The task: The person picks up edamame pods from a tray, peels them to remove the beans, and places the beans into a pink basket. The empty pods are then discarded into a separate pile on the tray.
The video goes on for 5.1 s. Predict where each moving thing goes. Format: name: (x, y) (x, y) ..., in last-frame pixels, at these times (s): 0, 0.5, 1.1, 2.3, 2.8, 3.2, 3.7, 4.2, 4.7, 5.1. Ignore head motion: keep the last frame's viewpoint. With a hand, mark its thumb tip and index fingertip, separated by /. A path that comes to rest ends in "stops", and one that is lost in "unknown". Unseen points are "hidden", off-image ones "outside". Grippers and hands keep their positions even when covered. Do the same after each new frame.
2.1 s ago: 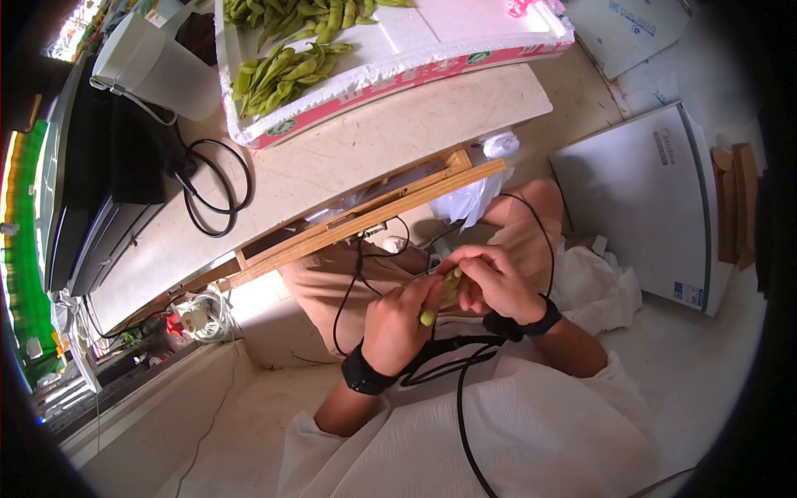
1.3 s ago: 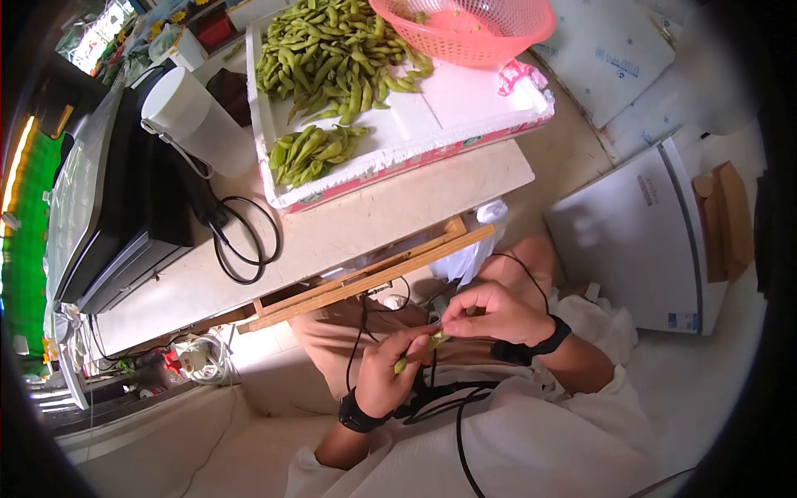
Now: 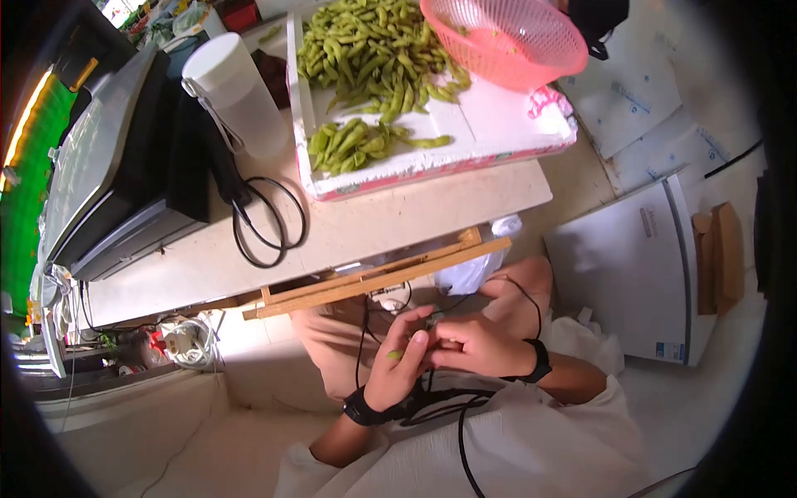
green edamame pod: hidden (457, 334) (444, 331) (453, 336) (457, 342) (455, 342) (453, 339) (450, 336) (449, 338) (430, 326)
green edamame pod: (395, 355) (411, 353) (410, 362) (433, 356) (432, 355) (431, 353) (430, 354) (436, 359) (432, 360) (416, 352)
handful of shelled green beans: hidden (499, 317) hidden (483, 336) hidden hidden hidden hidden hidden hidden
left hand: (423, 332)/(432, 311) (450, 342)/(457, 336) (448, 347)/(446, 338) (455, 351)/(457, 343) (454, 353)/(458, 352) (450, 352)/(452, 352) (448, 353)/(443, 336) (445, 348)/(439, 334) (441, 352)/(436, 335) (427, 341)/(420, 327)
right hand: (433, 357)/(439, 345) (473, 329)/(467, 316) (460, 342)/(455, 338) (464, 346)/(470, 344) (459, 349)/(467, 344) (465, 337)/(462, 338) (455, 343)/(451, 342) (455, 345)/(445, 339) (453, 346)/(444, 339) (452, 339)/(441, 341)

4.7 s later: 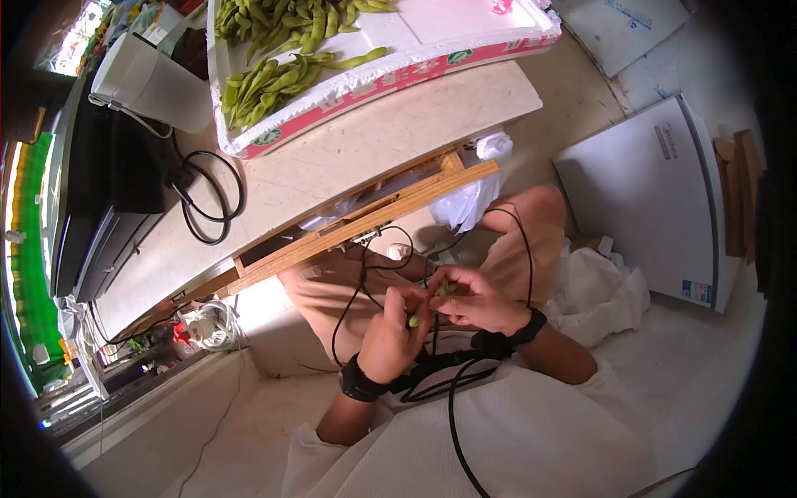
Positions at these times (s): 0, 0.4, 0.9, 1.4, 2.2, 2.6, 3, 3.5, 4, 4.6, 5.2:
green edamame pod: (440, 289) (417, 276) (421, 270) (410, 274) (448, 227) (313, 61) stops
green edamame pod: (413, 321) (395, 313) (408, 312) (394, 309) (376, 325) (399, 310) (391, 305) (340, 308) (423, 299) stops
handful of shelled green beans: hidden hidden hidden hidden hidden (365, 3) (363, 28) (463, 289) (454, 302) (463, 296) (458, 301)
left hand: (425, 310)/(414, 291) (408, 297)/(395, 283) (414, 294)/(401, 258) (407, 285)/(397, 250) (403, 308)/(379, 264) (408, 315)/(411, 304) (399, 312)/(407, 302) (328, 303)/(340, 292) (419, 308)/(414, 298) (426, 311)/(425, 303) (422, 308)/(423, 299)
right hand: (437, 302)/(429, 294) (437, 294)/(426, 296) (418, 295)/(403, 302) (425, 298)/(412, 298) (436, 243)/(443, 242) (304, 33)/(339, 37) (312, 59)/(335, 50) (441, 298)/(442, 293) (431, 311)/(429, 305) (441, 305)/(442, 305) (437, 305)/(441, 301)

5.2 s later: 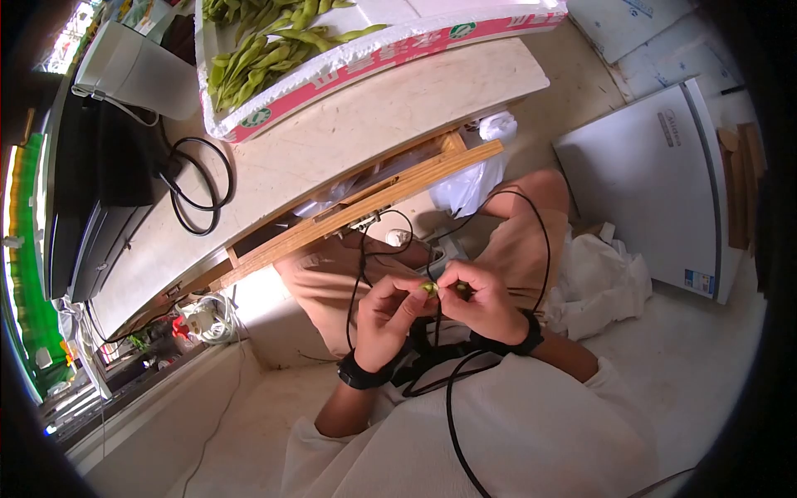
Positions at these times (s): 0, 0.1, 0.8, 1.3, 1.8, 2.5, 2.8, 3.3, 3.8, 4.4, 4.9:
green edamame pod: (430, 289) (427, 289) (430, 287) (442, 236) (330, 41) hidden hidden hidden hidden hidden hidden
green edamame pod: hidden hidden hidden hidden outside outside (341, 260) (449, 309) (446, 270) (440, 267) (439, 264)
handful of shelled green beans: (462, 289) (462, 289) hidden hidden hidden hidden (420, 214) (487, 287) (477, 271) stops
left hand: (425, 297)/(425, 288) (416, 296)/(423, 288) (418, 291)/(426, 279) (396, 294)/(399, 268) (380, 298)/(389, 283) (364, 302)/(373, 287) (348, 311)/(353, 288) (429, 314)/(431, 302) (441, 290)/(438, 278) (435, 288)/(429, 279) (435, 287)/(428, 280)
right hand: (440, 294)/(444, 289) (437, 297)/(444, 292) (452, 275)/(445, 278) (474, 203)/(459, 200) outside/(367, 14) outside (404, 270)/(405, 259) (477, 315)/(480, 309) (455, 280)/(454, 274) (450, 280)/(448, 275) (452, 278)/(447, 276)

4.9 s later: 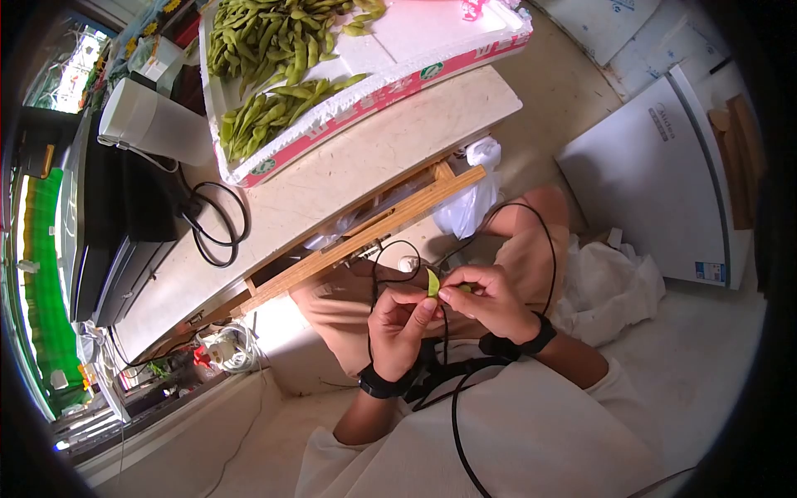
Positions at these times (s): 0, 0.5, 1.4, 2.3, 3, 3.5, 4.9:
green edamame pod: (432, 284) (438, 295) (439, 290) (431, 312) (433, 311) (411, 316) hidden
handful of shelled green beans: (466, 288) (467, 297) (466, 294) (457, 310) (474, 294) hidden hidden
left hand: (430, 305)/(423, 299) (432, 312)/(426, 308) (419, 301)/(430, 292) (426, 319)/(418, 313) (414, 321)/(407, 313) (403, 318)/(398, 311) (355, 332)/(358, 315)
right hand: (445, 296)/(441, 295) (445, 302)/(448, 300) (447, 300)/(455, 298) (438, 324)/(434, 306) (469, 272)/(462, 289) (431, 318)/(430, 333) (363, 27)/(373, 24)

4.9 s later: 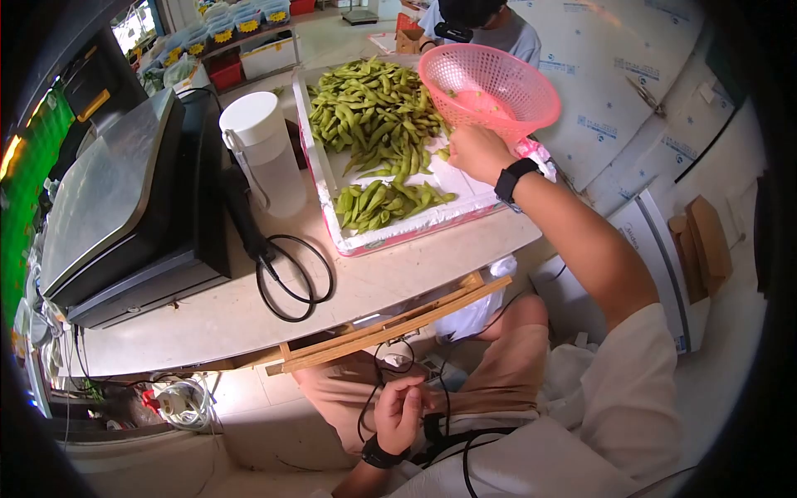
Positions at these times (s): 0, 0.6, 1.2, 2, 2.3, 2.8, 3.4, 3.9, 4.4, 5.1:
green edamame pod: (443, 153) (445, 374) (482, 374) (475, 376) (475, 378) (474, 388) (478, 390) (469, 388) (452, 207) hidden
handful of shelled green beans: hidden (482, 360) (514, 366) (500, 369) (501, 373) (503, 374) (505, 376) (490, 370) hidden hidden
left hand: (416, 393)/(419, 379) (433, 392)/(429, 375) (481, 384)/(474, 378) (477, 381)/(470, 372) (472, 380)/(470, 371) (472, 382)/(455, 379) (472, 385)/(459, 379) (462, 388)/(451, 378) (435, 391)/(434, 379) (415, 383)/(415, 377)
right hand: (456, 156)/(462, 156) (459, 379)/(461, 369) (494, 372)/(490, 368) (481, 373)/(484, 370) (483, 379)/(486, 376) (481, 390)/(480, 380) (498, 362)/(496, 373) (476, 383)/(472, 384) (467, 208)/(464, 216) (398, 166)/(420, 164)

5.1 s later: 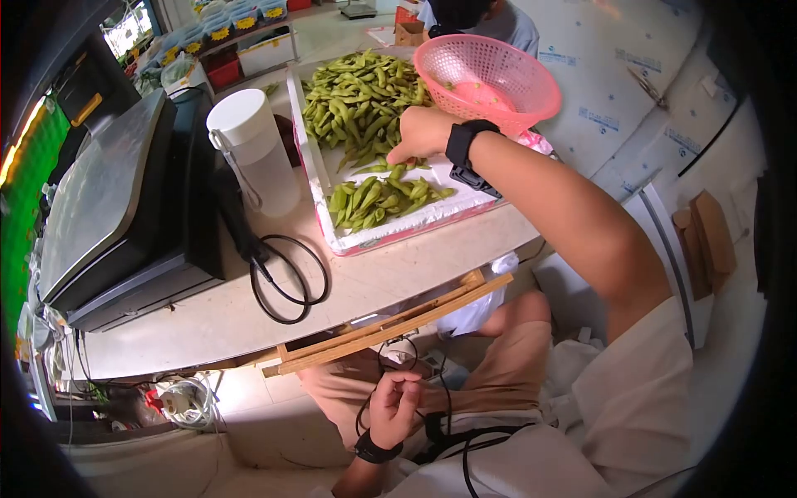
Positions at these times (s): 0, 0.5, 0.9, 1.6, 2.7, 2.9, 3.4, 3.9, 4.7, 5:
green edamame pod: hidden hidden (428, 145) (468, 347) (478, 360) (477, 362) (481, 370) stops
left hand: (414, 385)/(414, 378) (410, 386)/(413, 379) (415, 385)/(418, 378) (450, 386)/(442, 357) (475, 376)/(471, 367) (473, 379)/(469, 371) (478, 382)/(476, 374) (474, 373)/(476, 368) (469, 379)/(471, 371) (468, 379)/(471, 369)
right hand: (394, 161)/(417, 158) (397, 152)/(413, 162) (432, 134)/(441, 143) (479, 347)/(473, 353) (487, 369)/(483, 367) (487, 369)/(483, 370) (487, 371)/(488, 371) (485, 369)/(490, 369) (478, 378)/(476, 375) (484, 370)/(474, 367)

